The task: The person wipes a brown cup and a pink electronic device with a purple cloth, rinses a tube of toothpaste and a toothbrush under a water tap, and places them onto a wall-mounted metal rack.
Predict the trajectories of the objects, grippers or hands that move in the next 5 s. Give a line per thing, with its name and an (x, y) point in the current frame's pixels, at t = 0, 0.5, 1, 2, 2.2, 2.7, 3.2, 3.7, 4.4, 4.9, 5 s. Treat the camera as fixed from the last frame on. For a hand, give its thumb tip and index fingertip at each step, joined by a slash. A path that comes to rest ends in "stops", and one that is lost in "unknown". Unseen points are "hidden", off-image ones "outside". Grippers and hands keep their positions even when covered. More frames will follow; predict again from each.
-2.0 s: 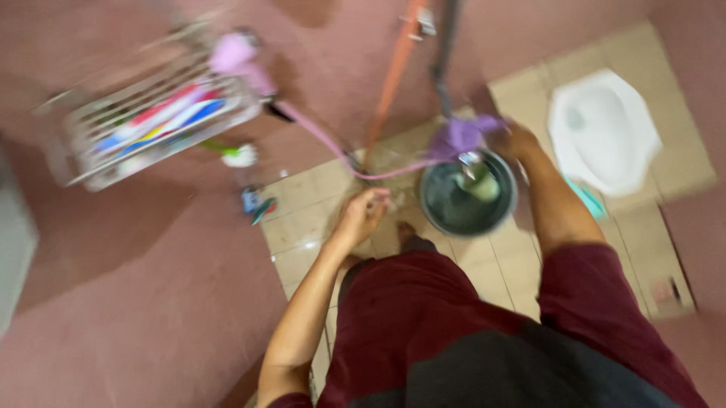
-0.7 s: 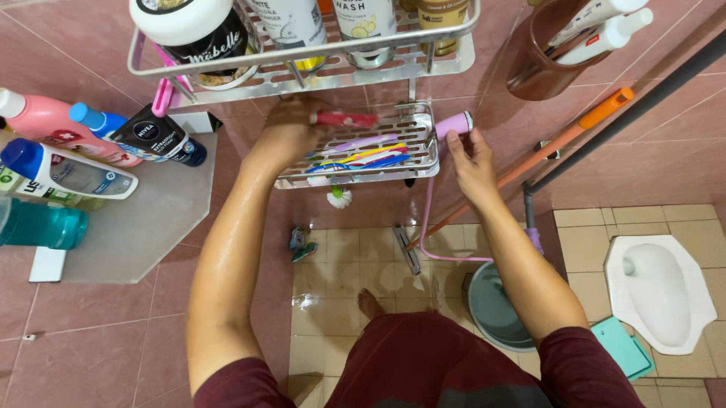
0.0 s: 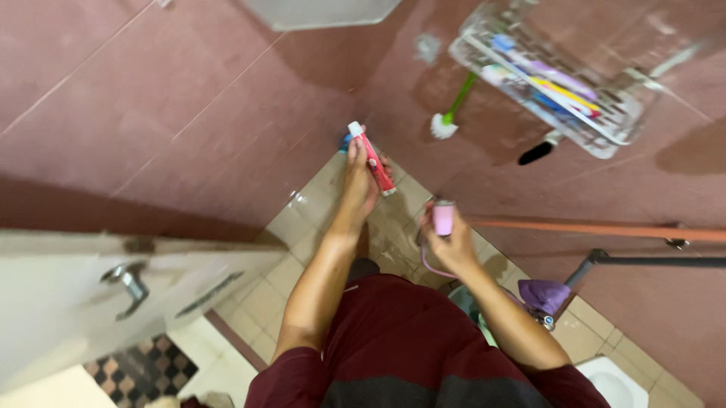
red toothpaste tube: (373, 161) (374, 172) (366, 180) (343, 192) (339, 186) (364, 164) (378, 150) (370, 166) (349, 145) (364, 145) (365, 143)
pink bidet sprayer with hose: (444, 218) (402, 268) (376, 280) (347, 294) (338, 290) (378, 257) (421, 227) (409, 227) (379, 235) (368, 237) (379, 230)
left hand: (357, 143)/(367, 130) (369, 155)/(379, 161) (362, 175)/(369, 171) (342, 200)/(347, 195) (341, 197)/(338, 186) (372, 168)/(371, 170) (383, 151)/(378, 131) (378, 157)/(371, 131) (338, 125)/(352, 124) (362, 121)/(369, 136) (358, 123)/(372, 129)
right hand: (423, 220)/(430, 210) (383, 265)/(396, 269) (361, 272)/(370, 275) (328, 287)/(341, 295) (326, 283)/(336, 290) (364, 253)/(373, 260) (400, 228)/(415, 239) (389, 228)/(403, 237) (362, 234)/(369, 239) stops

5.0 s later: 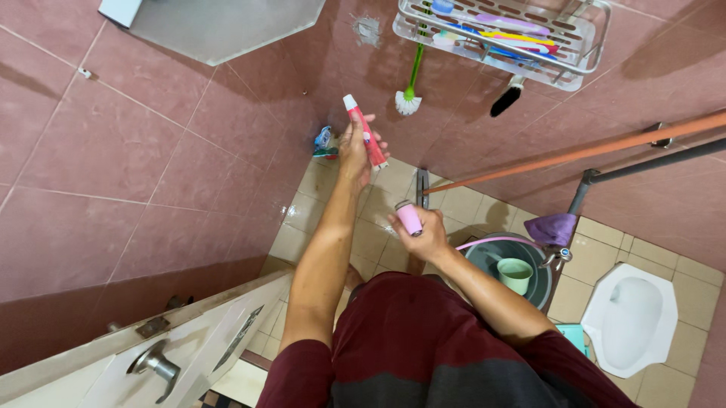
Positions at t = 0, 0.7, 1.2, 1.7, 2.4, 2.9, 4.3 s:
red toothpaste tube: (368, 134) (364, 134) (368, 133) (362, 133) (357, 151) hidden (325, 152)
pink bidet sprayer with hose: (410, 219) (411, 222) (414, 215) (416, 220) (413, 221) (415, 217) (630, 58)
left hand: (356, 115)/(371, 118) (358, 123)/(371, 125) (389, 149)/(378, 127) (369, 137)/(375, 132) (349, 125)/(358, 137) (367, 130)/(366, 153) (336, 156)/(328, 148)
right hand: (390, 223)/(397, 227) (396, 222)/(405, 227) (398, 220)/(406, 225) (401, 222)/(412, 227) (397, 224)/(410, 230) (400, 222)/(413, 227) (629, 67)/(622, 65)

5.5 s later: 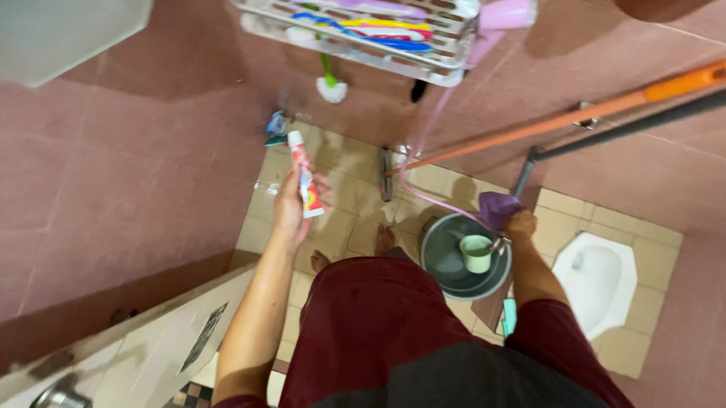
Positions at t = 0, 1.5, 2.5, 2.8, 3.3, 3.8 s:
red toothpaste tube: (305, 176) (228, 129) (25, 248) (13, 237) outside outside
purple cloth: (498, 209) (259, 160) (145, 245) (149, 258) (62, 204) (100, 180)
left hand: (294, 167)/(311, 161) (224, 205)/(209, 192) (77, 283)/(70, 268) (69, 282)/(68, 275) outside (28, 211)/(23, 201)
right hand: (508, 204)/(513, 207) (231, 171)/(232, 146) (19, 245)/outside outside outside outside

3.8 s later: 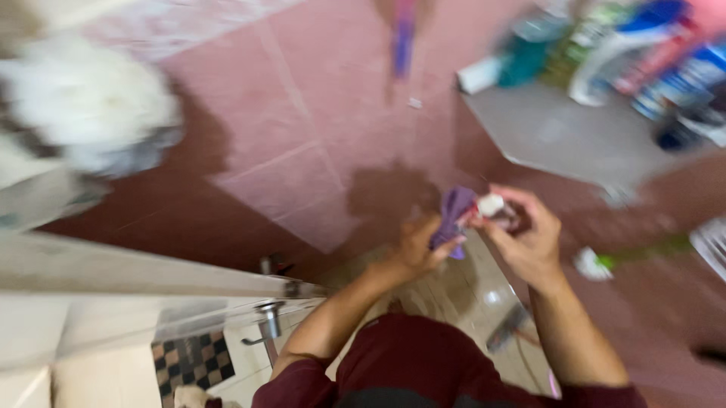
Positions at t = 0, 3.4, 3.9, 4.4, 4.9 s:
purple cloth: (453, 218) (621, 360) (623, 384) (605, 352) outside
left hand: (461, 240)/(455, 225) outside outside outside/(706, 395) outside

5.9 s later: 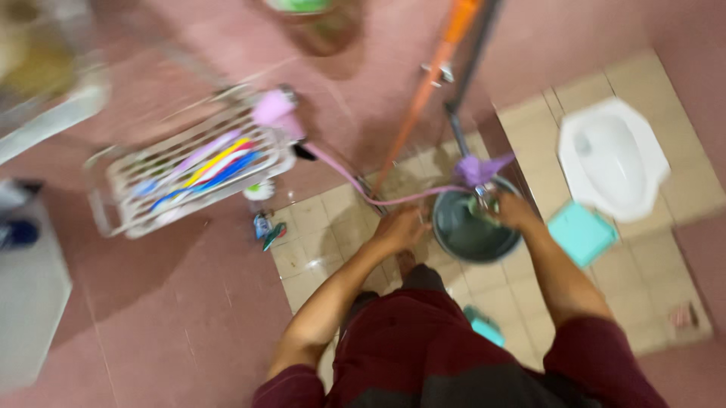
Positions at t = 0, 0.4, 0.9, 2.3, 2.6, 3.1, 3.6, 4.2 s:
pink bidet sprayer with hose: (276, 109) (276, 109) (283, 106) (268, 373) (256, 397) (242, 402) (241, 402) (260, 406)
lilac toothbrush with blue head: (195, 161) (195, 161) (183, 137) (234, 285) (236, 303) (226, 309) (237, 317) (243, 282)
left hand: (428, 226)/(425, 209) (211, 156)/(209, 154) (175, 157)/(182, 128) (231, 279)/(234, 264) (227, 286)/(233, 284) (223, 304)/(246, 306) (232, 302)/(227, 285) (226, 271)/(232, 263)
right hand: (483, 210)/(483, 193) (398, 177)/(401, 156) (273, 121)/(287, 104) (276, 364)/(286, 360) (268, 381)/(276, 376) (259, 381)/(269, 376) (262, 378)/(271, 373) (283, 377)/(296, 375)

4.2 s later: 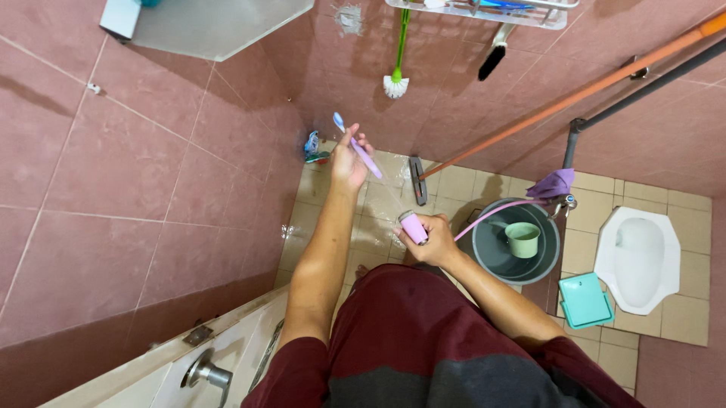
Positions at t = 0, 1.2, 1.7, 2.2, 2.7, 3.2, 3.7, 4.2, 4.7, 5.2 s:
pink bidet sprayer with hose: (413, 228) (425, 200) (444, 164) (516, 106) outside outside stops
purple cloth: (552, 185) (552, 185) (552, 185) (552, 185) (552, 185) (552, 185) (560, 187) (560, 165) (449, 127) (427, 134)
lilac toothbrush with blue head: (358, 147) (383, 141) (390, 149) (378, 130) (356, 125) (369, 138) (399, 131) (434, 120) (451, 139) (439, 103)
left hand: (346, 129)/(354, 126) (378, 134)/(384, 135) (392, 160)/(392, 161) (379, 145)/(372, 137) (364, 141)/(356, 134) (375, 152)/(369, 153) (399, 141)/(402, 142) (432, 144)/(430, 142) (435, 176)/(431, 169) (417, 153)/(417, 150)
right hand: (396, 232)/(408, 238) (407, 210)/(418, 217) (421, 178)/(431, 187) (499, 120)/(485, 120) outside (581, 96)/(586, 102) (555, 194)/(571, 182) (561, 180)/(566, 172) (450, 132)/(454, 114) (424, 142)/(421, 124)

